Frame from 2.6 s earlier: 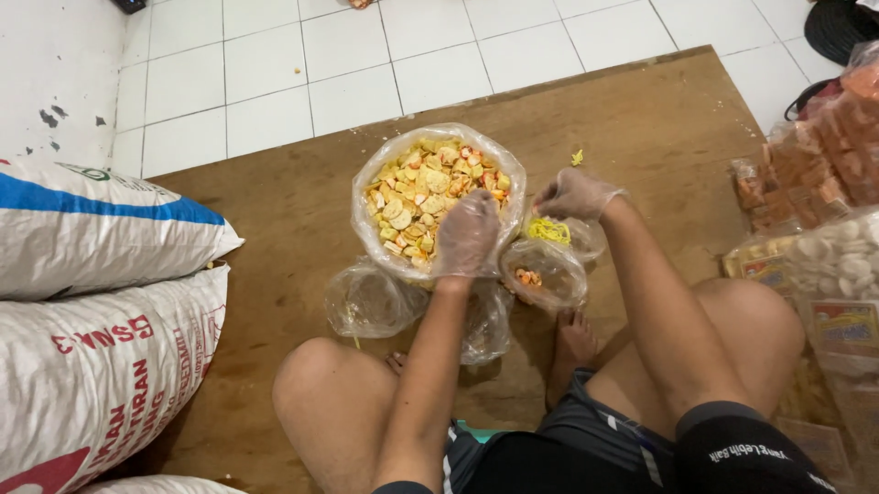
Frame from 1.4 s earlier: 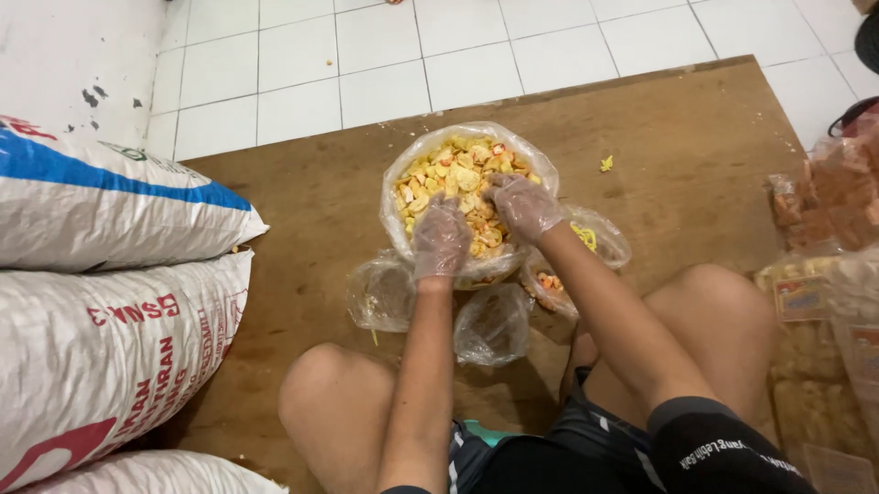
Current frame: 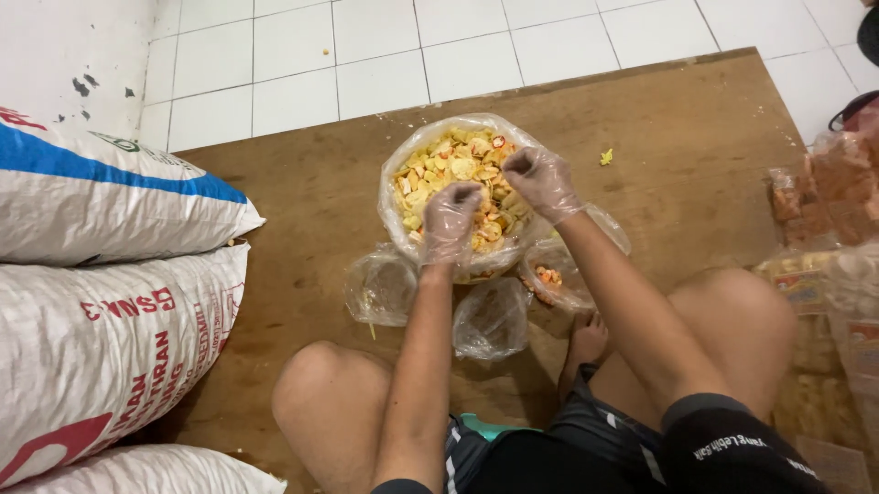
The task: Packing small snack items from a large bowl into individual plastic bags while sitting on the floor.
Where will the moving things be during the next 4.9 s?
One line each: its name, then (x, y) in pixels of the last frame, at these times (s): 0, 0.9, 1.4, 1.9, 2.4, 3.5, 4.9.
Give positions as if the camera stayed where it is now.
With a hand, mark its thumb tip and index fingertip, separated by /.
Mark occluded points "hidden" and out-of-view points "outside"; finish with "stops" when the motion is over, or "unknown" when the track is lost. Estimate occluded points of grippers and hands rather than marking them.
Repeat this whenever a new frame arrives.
left hand: (483, 197)/(482, 188) (526, 199)/(528, 199) (416, 185)/(418, 190) (428, 227)/(429, 234) (424, 241)/(426, 247) (434, 224)/(433, 230) (501, 209)/(498, 204)
right hand: (504, 179)/(502, 170) (568, 208)/(579, 206) (563, 247)/(564, 248) (500, 182)/(500, 175) (487, 204)/(490, 204) (511, 167)/(520, 171) (513, 169)/(514, 157)

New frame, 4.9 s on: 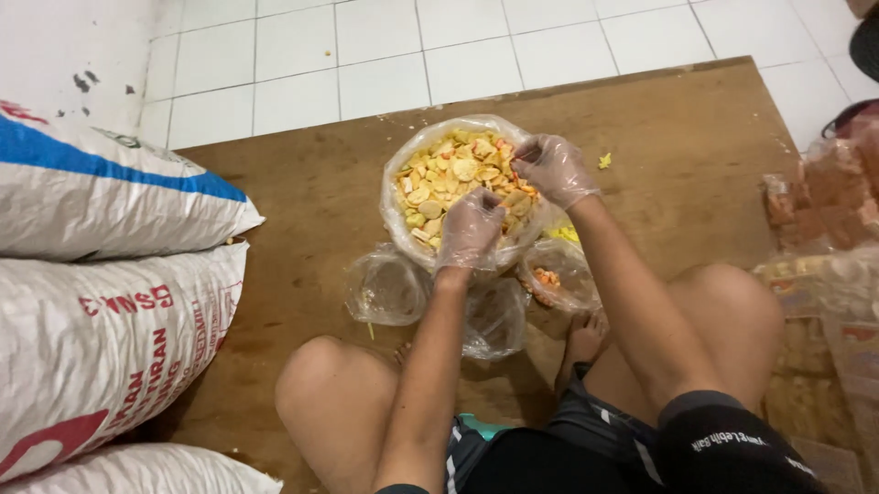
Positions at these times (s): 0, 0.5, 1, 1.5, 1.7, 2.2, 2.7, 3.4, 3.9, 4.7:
small orange snack piece: (516, 163) (576, 182) hidden hidden hidden hidden hidden hidden hidden hidden
left hand: (501, 209)/(498, 203) (564, 223)/(563, 216) (470, 186)/(469, 189) (488, 200)/(484, 194) (495, 204)/(490, 188) (497, 203)/(488, 184) (470, 187)/(469, 180) (468, 202)/(461, 200) (506, 201)/(501, 188) (522, 189)/(521, 188)
right hand: (513, 169)/(514, 157) (576, 184)/(572, 172) (563, 248)/(558, 239) (531, 176)/(529, 170) (520, 182)/(515, 179) (511, 169)/(513, 166) (521, 178)/(516, 181) (511, 182)/(510, 182) (516, 176)/(516, 178) (535, 169)/(544, 154)

